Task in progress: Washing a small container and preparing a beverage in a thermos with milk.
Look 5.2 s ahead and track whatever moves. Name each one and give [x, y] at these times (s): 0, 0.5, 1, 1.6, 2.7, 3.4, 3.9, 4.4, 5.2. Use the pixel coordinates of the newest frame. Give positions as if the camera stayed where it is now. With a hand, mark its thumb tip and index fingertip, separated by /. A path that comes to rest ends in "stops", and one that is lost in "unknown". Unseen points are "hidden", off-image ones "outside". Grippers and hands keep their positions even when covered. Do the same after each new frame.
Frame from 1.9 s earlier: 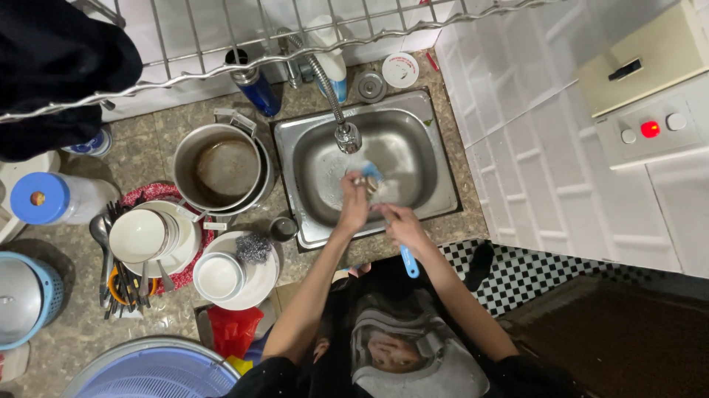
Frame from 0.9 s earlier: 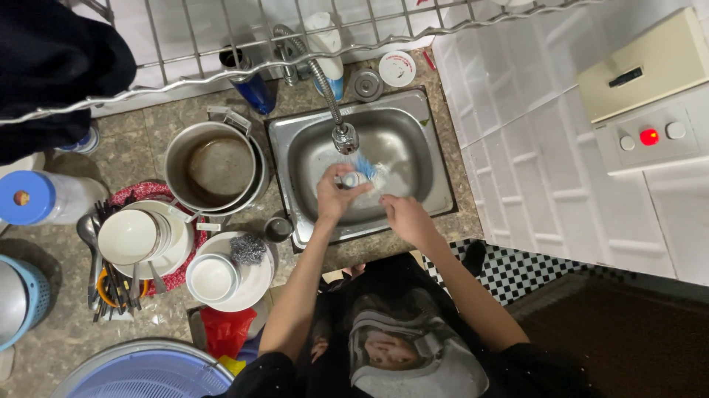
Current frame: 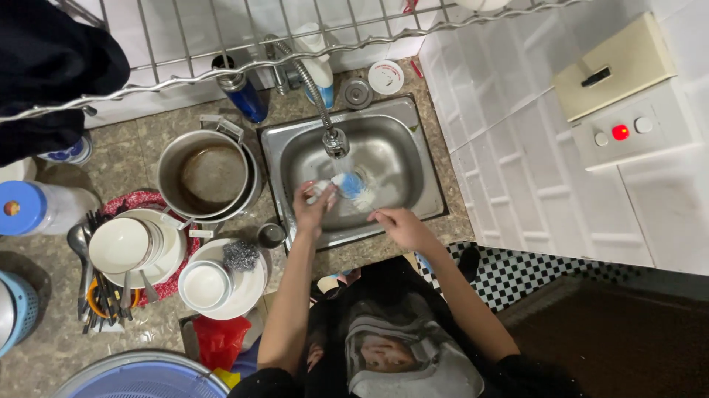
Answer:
white thermos stopper with brown-stained ring: [320, 192] [348, 183] [343, 203] [338, 207] [337, 209] [326, 200] [283, 266] [156, 324] [134, 315]
blue bottle brush with white bristles: [383, 221] [407, 206] [419, 93] [436, 112] [419, 123] [444, 170] [317, 201] outside [8, 184]
left hand: [334, 191]/[317, 181] [338, 172]/[352, 178] [337, 195]/[343, 194] [331, 198]/[337, 197] [330, 199]/[339, 199] [333, 191]/[318, 192] [296, 267]/[270, 255] [131, 329]/[150, 308] [115, 315]/[131, 294]
right hand: [376, 217]/[370, 218] [412, 195]/[393, 197] [421, 108]/[424, 89] [419, 128]/[422, 100] [423, 156]/[431, 142] [446, 170]/[465, 152] [293, 238]/[280, 219] outside outside

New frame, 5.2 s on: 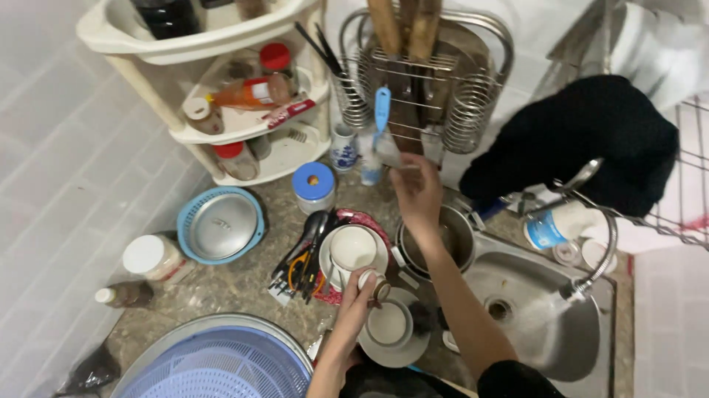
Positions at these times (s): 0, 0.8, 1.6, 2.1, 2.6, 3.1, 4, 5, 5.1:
white thermos stopper with brown-stained ring: [373, 286] [522, 306] [513, 301] [515, 301] [512, 305] [515, 300] [509, 302] [518, 293] [517, 293]
left hand: [370, 277]/[376, 270] [524, 299]/[518, 291] [516, 300]/[513, 289] [519, 297]/[519, 287] [514, 300]/[512, 293] [519, 298]/[517, 288] [516, 300]/[509, 289] [522, 302]/[517, 283] [520, 302]/[516, 283]
right hand: [394, 173]/[404, 158] [529, 308]/[523, 302] [532, 221]/[537, 201] [523, 217]/[522, 217] [553, 291]/[551, 267] [555, 287]/[552, 265] [586, 278]/[571, 267] [536, 297]/[528, 290] [534, 298]/[528, 289]

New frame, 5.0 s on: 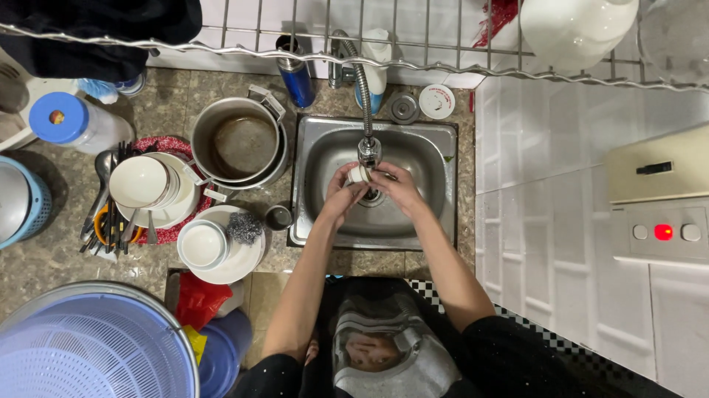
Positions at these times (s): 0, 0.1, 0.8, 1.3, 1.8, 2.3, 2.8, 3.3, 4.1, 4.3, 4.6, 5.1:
left hand: [363, 183]/[357, 164] [362, 183]/[357, 164] [367, 177]/[360, 160] [346, 159]/[361, 174] [346, 158]/[360, 173] [349, 162]/[357, 174] [346, 164]/[364, 181] [353, 155]/[363, 166] [354, 156]/[368, 170] [355, 156]/[368, 175] stops

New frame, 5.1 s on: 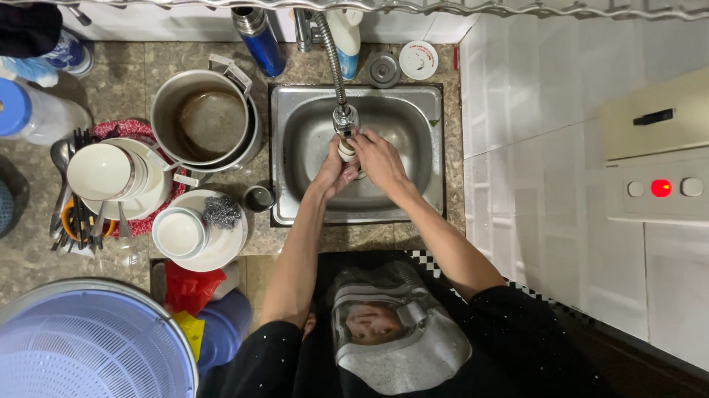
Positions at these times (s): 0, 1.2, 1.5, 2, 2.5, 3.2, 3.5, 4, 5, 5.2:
white thermos stopper with brown-stained ring: [347, 149] [307, 150] [315, 173] [324, 183] [331, 187] [338, 183] [337, 184] stops
left hand: [337, 132]/[353, 155] [303, 142]/[302, 141] [305, 166]/[318, 170] [315, 169]/[321, 173] [312, 172]/[337, 180] [319, 168]/[348, 182] [316, 169]/[346, 198] [319, 164]/[360, 196] [325, 173]/[351, 208] [326, 170]/[349, 207]
right hand: [353, 143]/[354, 139] [378, 171]/[370, 168] [333, 176]/[325, 154] [344, 185]/[337, 161] [350, 184]/[341, 164] [358, 172]/[349, 164] [354, 176]/[346, 166] [353, 171]/[347, 161] [349, 185]/[345, 168] [350, 178]/[350, 167]

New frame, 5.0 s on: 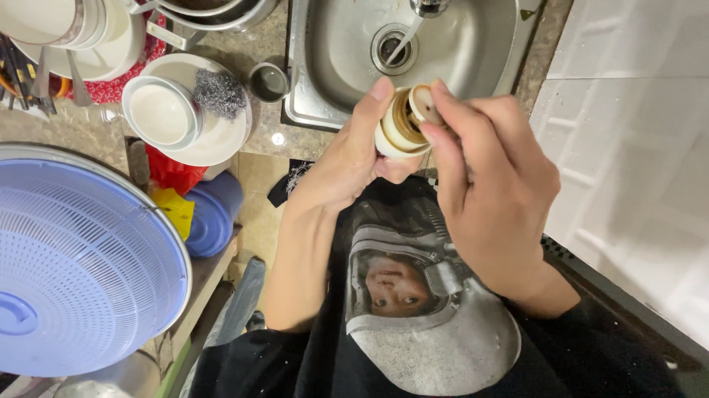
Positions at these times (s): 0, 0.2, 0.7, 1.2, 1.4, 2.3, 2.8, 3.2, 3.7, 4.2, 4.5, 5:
white thermos stopper with brown-stained ring: [404, 122] [407, 115] [409, 106] [409, 110] [411, 110] [404, 123] [406, 127] [411, 127] [409, 125] [416, 141] [417, 146] [421, 152]
left hand: [382, 80]/[408, 143] [384, 75]/[407, 142] [379, 66]/[418, 123] [374, 76]/[411, 127] [376, 80]/[416, 121] [388, 106]/[402, 99] [382, 104]/[409, 103] [377, 96]/[413, 123] [373, 94]/[412, 133] [384, 105]/[428, 126] [382, 109]/[430, 123] [386, 113]/[432, 123]
right hand: [431, 118]/[437, 90] [436, 107]/[443, 88] [434, 84]/[431, 66] [440, 96]/[433, 65] [444, 99]/[436, 67] [444, 122]/[439, 79] [443, 131]/[441, 85] [445, 129]/[443, 87] [451, 119]/[441, 86] [441, 154]/[454, 107] [438, 162]/[460, 114] [438, 179]/[470, 124]

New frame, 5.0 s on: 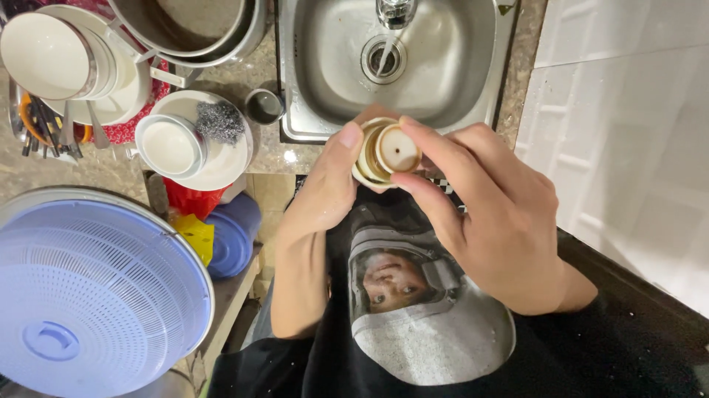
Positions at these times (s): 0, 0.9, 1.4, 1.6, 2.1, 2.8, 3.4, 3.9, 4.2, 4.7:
white thermos stopper with brown-stained ring: [385, 153] [366, 53] [378, 17] [360, 29] [337, 77] [379, 99] [387, 127] [421, 203] [421, 227] [375, 220]
left hand: [351, 120]/[403, 124] [378, 73]/[371, 31] [399, 34]/[376, 0] [367, 45]/[352, 9] [343, 78]/[328, 44] [387, 123]/[371, 79] [357, 142]/[369, 141] [325, 184]/[330, 174] [310, 213]/[313, 203] [326, 181]/[311, 175]
right hand: [399, 176]/[412, 121] [433, 154]/[435, 127] [434, 164]/[433, 138] [430, 165]/[429, 139] [411, 172]/[411, 143] [394, 152]/[413, 104] [400, 140]/[392, 130] [440, 206]/[412, 204] [430, 236]/[428, 228] [380, 222]/[379, 217]

